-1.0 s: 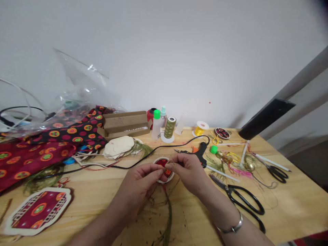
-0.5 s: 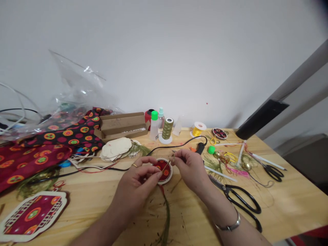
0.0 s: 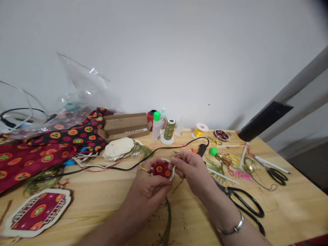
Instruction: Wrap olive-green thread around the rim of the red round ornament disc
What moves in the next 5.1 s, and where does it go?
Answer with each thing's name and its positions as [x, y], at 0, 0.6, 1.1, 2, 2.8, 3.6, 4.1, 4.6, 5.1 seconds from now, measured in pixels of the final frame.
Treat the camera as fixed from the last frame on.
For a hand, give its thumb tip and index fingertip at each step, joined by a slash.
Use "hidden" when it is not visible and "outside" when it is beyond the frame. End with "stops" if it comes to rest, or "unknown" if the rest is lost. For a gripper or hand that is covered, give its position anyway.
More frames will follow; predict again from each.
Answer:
olive-green thread strand: [172, 169] [162, 170] [164, 170] [164, 171] [162, 172] [161, 163] [152, 164] [156, 163] [164, 171]
left hand: [168, 184]/[174, 188] [161, 173]/[169, 162] [164, 175]/[171, 171] [166, 173]/[167, 177] [166, 174]/[168, 177] [161, 169]/[162, 169] [155, 164]/[153, 165] [157, 166]/[155, 168] [165, 173]/[168, 175]
right hand: [171, 159]/[175, 165] [161, 172]/[166, 178] [162, 169]/[165, 174] [162, 172]/[168, 176] [160, 171]/[167, 177] [168, 164]/[163, 172] [157, 197]/[156, 201] unknown

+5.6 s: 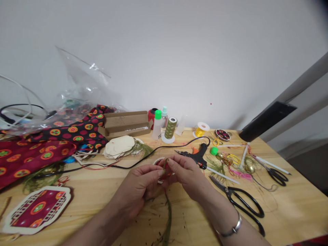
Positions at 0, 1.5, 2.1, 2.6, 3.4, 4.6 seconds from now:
left hand: [167, 171]/[168, 172] [166, 170]/[170, 173] [166, 171]/[170, 170] [166, 169]/[169, 172] [166, 171]/[168, 176] [152, 161]/[157, 151]
right hand: [165, 162]/[161, 168] [168, 166]/[171, 170] [166, 166]/[166, 170] [164, 169]/[163, 171] [170, 163]/[169, 169] [166, 168]/[172, 175]

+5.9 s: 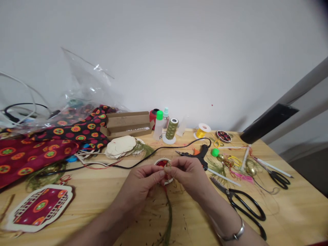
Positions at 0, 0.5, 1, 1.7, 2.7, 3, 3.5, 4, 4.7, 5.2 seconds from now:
olive-green thread strand: [167, 169] [167, 168] [166, 168] [166, 164] [158, 162] [163, 166] [165, 169] [167, 168] [169, 167] [170, 166]
left hand: [167, 172]/[170, 174] [168, 171]/[171, 173] [167, 172]/[169, 176] [162, 167]/[163, 170] [160, 165]/[158, 169] [164, 168]/[166, 171] [167, 170]/[170, 176] [168, 173]/[171, 172] [169, 171]/[170, 175] [165, 170]/[165, 176]
right hand: [164, 169]/[166, 174] [164, 168]/[166, 174] [163, 168]/[165, 173] [169, 162]/[166, 173] [167, 176]/[165, 180] [164, 166]/[163, 163] [164, 166]/[169, 172] [166, 167]/[171, 172] [172, 164]/[172, 167] [174, 163]/[174, 167]

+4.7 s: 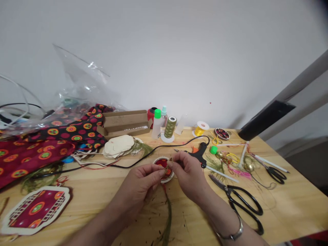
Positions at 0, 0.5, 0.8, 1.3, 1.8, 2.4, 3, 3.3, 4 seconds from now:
olive-green thread strand: [167, 165] [168, 164] [170, 165] [171, 167] [171, 167] [174, 157] [166, 167] stops
left hand: [168, 170]/[169, 173] [164, 169]/[164, 174] [168, 174]/[169, 181] [167, 179]/[174, 179] [167, 179]/[176, 176] [130, 151]/[136, 154] [162, 168]/[168, 160] [165, 172]/[170, 167] [167, 172]/[167, 175]
right hand: [170, 163]/[170, 166] [173, 162]/[172, 165] [173, 161]/[172, 165] [171, 160]/[172, 164] [169, 160]/[173, 163] [174, 156]/[178, 160] [168, 168]/[168, 172] stops

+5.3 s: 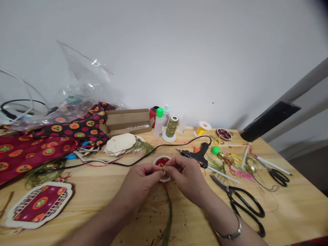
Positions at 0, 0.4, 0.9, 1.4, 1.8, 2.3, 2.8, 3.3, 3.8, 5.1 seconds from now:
olive-green thread strand: [165, 169] [166, 169] [163, 164] [155, 165] [161, 165] [165, 169] [167, 168] stops
left hand: [167, 171]/[170, 174] [168, 171]/[170, 174] [161, 163]/[163, 164] [159, 162]/[156, 166] [163, 165]/[164, 169] [169, 172]/[171, 173] [171, 173]/[173, 172] [171, 171]/[173, 171] [171, 169]/[172, 171] [165, 166]/[168, 171]
right hand: [168, 168]/[165, 173] [168, 167]/[165, 171] [171, 165]/[170, 173] [159, 197]/[158, 201] [165, 165]/[166, 160] [164, 166]/[165, 170] [167, 166]/[170, 170] [167, 164]/[170, 169] stops

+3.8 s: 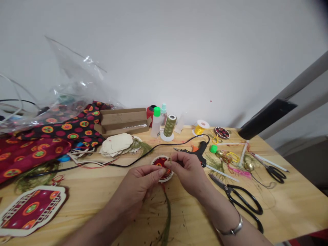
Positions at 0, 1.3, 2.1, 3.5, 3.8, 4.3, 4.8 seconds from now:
right hand: [165, 163]/[168, 168] [166, 163]/[168, 168] [173, 157]/[173, 163] [165, 166]/[167, 171] [165, 166]/[167, 171] [165, 167]/[169, 171] [165, 167]/[169, 173]

